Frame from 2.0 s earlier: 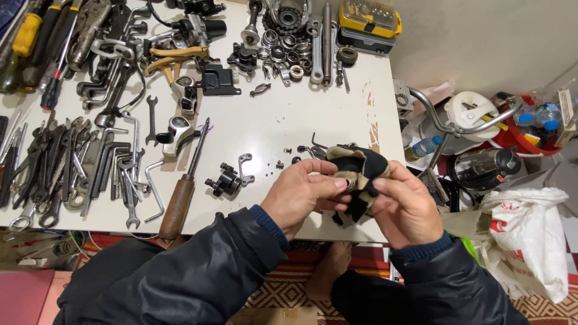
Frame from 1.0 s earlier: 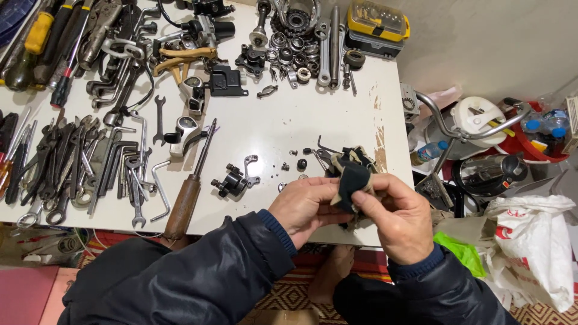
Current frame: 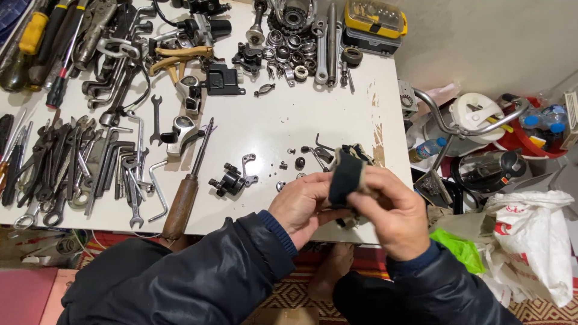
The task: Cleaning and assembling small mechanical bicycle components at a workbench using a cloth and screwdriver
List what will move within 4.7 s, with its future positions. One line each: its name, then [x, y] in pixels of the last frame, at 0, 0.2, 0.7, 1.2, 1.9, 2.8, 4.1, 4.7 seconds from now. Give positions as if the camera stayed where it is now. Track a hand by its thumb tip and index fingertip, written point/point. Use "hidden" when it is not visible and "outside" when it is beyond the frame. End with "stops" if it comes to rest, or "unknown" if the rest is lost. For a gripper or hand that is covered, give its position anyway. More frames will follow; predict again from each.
left hand: [343, 188]/[343, 180] [346, 192]/[344, 185] [348, 190]/[352, 184] [345, 188]/[346, 180] [342, 180]/[345, 176] [350, 186]/[353, 188] [346, 181]/[351, 183] [348, 184]/[348, 180]
right hand: [352, 194]/[355, 182] [356, 191]/[360, 186] [342, 195]/[346, 179] [367, 179]/[375, 177] [368, 180]/[368, 173] [355, 190]/[356, 184] [354, 189]/[352, 180] [355, 184]/[356, 179]

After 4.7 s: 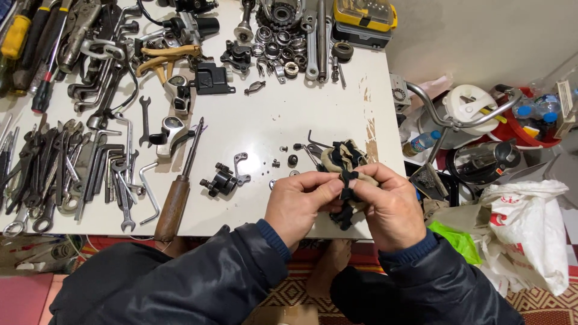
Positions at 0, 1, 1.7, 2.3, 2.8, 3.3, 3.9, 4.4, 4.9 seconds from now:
black and beige striped cloth: [345, 175] [347, 179] [339, 178] [345, 180] [349, 182] [343, 181] [388, 167] [361, 176] [361, 173]
small silver notched ring: hidden [334, 175] hidden hidden [331, 183] [304, 162] [275, 139] [258, 138] [257, 140]
left hand: [339, 181]/[339, 177] [327, 173]/[334, 168] [325, 171]/[332, 163] [333, 184]/[339, 175] [326, 178]/[331, 174] [333, 189]/[333, 183] [267, 132]/[277, 135] [253, 132]/[262, 137] [247, 128]/[260, 136]
right hand: [346, 180]/[347, 175] [354, 182]/[354, 165] [345, 182]/[347, 172] [340, 192]/[339, 181] [344, 197]/[345, 184] [342, 200]/[339, 185] [447, 142]/[463, 137] [391, 165]/[397, 155] [389, 165]/[395, 156]

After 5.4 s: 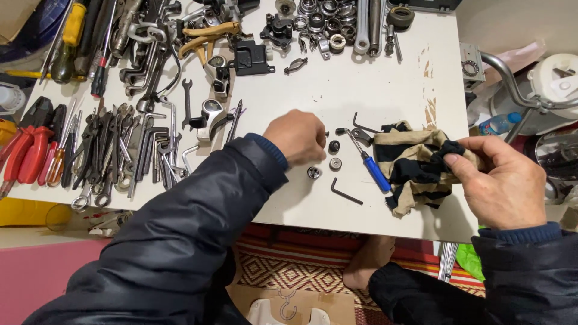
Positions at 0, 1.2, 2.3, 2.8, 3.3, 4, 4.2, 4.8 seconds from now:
black and beige striped cloth: [418, 166] [422, 167] [424, 153] [424, 153] [424, 153] [391, 170] [406, 173] [374, 191]
silver brake piston with stem: [313, 172] [325, 172] [366, 176] [358, 168] [317, 147] [320, 137] [330, 156] hidden
dark round brake pad: hidden hidden [371, 175] [374, 172] [358, 172] [339, 173] stops
left hand: [321, 157]/[320, 155] [325, 172]/[325, 169] [361, 172]/[365, 171] [352, 166]/[360, 161] [308, 140]/[324, 155] [314, 144]/[318, 136] [325, 156]/[332, 157] [386, 202]/[397, 186]
right hand: [452, 155]/[461, 146] [457, 154]/[464, 146] [372, 178]/[371, 166] [376, 176]/[379, 166] [345, 174]/[343, 171] [406, 183]/[422, 175] [440, 171]/[445, 172] [410, 198]/[411, 182]

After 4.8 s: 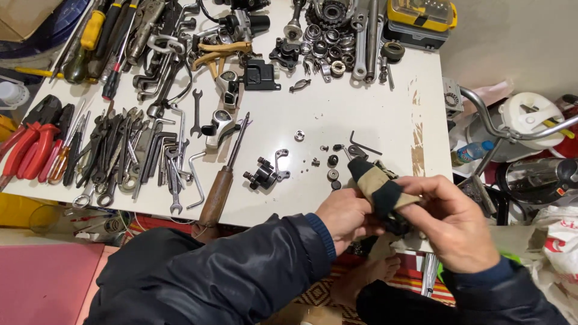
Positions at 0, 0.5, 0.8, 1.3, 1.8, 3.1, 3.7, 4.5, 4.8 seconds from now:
black and beige striped cloth: [384, 194] [409, 201] [425, 202] [445, 213] [445, 212] [443, 199] [422, 211] [421, 218] [413, 215]
left hand: [381, 212]/[390, 198] [407, 203]/[407, 211] [393, 192]/[401, 194] [416, 193]/[421, 203] [417, 194]/[416, 214] [410, 200]/[417, 202] [410, 195]/[411, 202] [411, 202]/[412, 203] [409, 197]/[405, 205]
right hand: [404, 208]/[405, 194] [430, 194]/[433, 191] [442, 201]/[439, 179] [444, 190]/[431, 170] [438, 202]/[432, 193] [456, 188]/[439, 166] [425, 213]/[424, 194] [435, 213]/[429, 196] [419, 216]/[417, 207]

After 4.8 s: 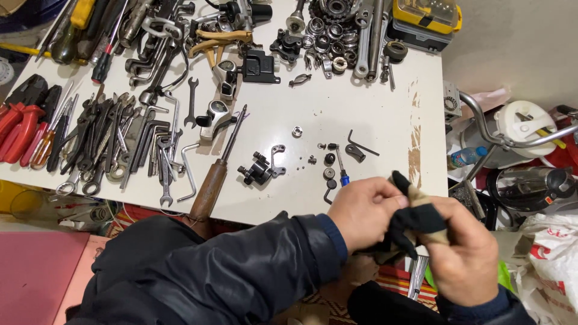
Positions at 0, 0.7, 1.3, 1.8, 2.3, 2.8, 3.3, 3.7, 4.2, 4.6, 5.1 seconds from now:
black and beige striped cloth: [415, 221] [418, 215] [426, 209] [422, 210] [411, 218] [407, 221] [409, 239] [407, 235] [405, 235] [418, 224] [406, 221]
silver brake piston with stem: hidden hidden [415, 195] [401, 183] hidden hidden hidden hidden hidden [412, 203] hidden
left hand: [406, 200]/[402, 207] [406, 197]/[401, 205] [409, 191]/[423, 188] [401, 186]/[406, 176] [406, 196]/[400, 196] [400, 202]/[397, 203] [411, 214]/[410, 209] [408, 211]/[405, 215] [394, 215]/[397, 216] [409, 211]/[414, 196] [398, 196]/[395, 205]
right hand: [416, 220]/[414, 211] [423, 221]/[427, 205] [434, 214]/[434, 185] [442, 204]/[437, 194] [410, 222]/[423, 202] [409, 231]/[411, 207] [421, 226]/[417, 207] [419, 232]/[426, 228] [410, 234]/[423, 230] [427, 211]/[413, 186] [413, 219]/[408, 197]

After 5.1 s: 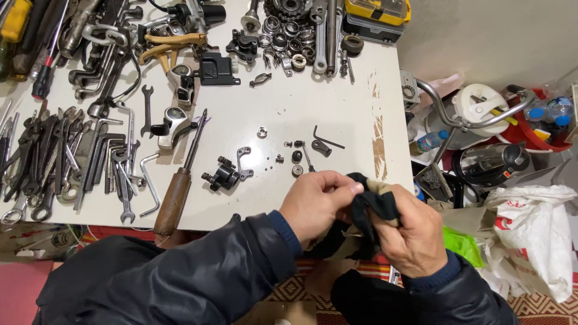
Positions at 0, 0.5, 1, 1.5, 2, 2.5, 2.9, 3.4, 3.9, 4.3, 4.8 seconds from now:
black and beige striped cloth: [368, 209] [375, 221] [388, 219] [375, 215] [373, 210] [375, 207] [373, 201] [377, 208] [372, 204] [368, 209] [368, 209]
left hand: [360, 186]/[358, 195] [362, 198]/[365, 196] [375, 206]/[376, 201] [366, 192]/[361, 202] [351, 174]/[355, 178] [364, 186]/[359, 193] [353, 172]/[352, 186] [372, 196]/[365, 198] [357, 183]/[350, 197] [356, 185]/[349, 195] [358, 192]/[351, 200]
right hand: [375, 207]/[369, 186] [384, 212]/[370, 198] [388, 211]/[376, 211] [382, 205]/[382, 200] [395, 177]/[390, 171] [379, 194]/[375, 183] [387, 191]/[383, 174] [380, 184]/[376, 184] [375, 199]/[368, 183] [371, 199]/[366, 200] [372, 201]/[366, 196]

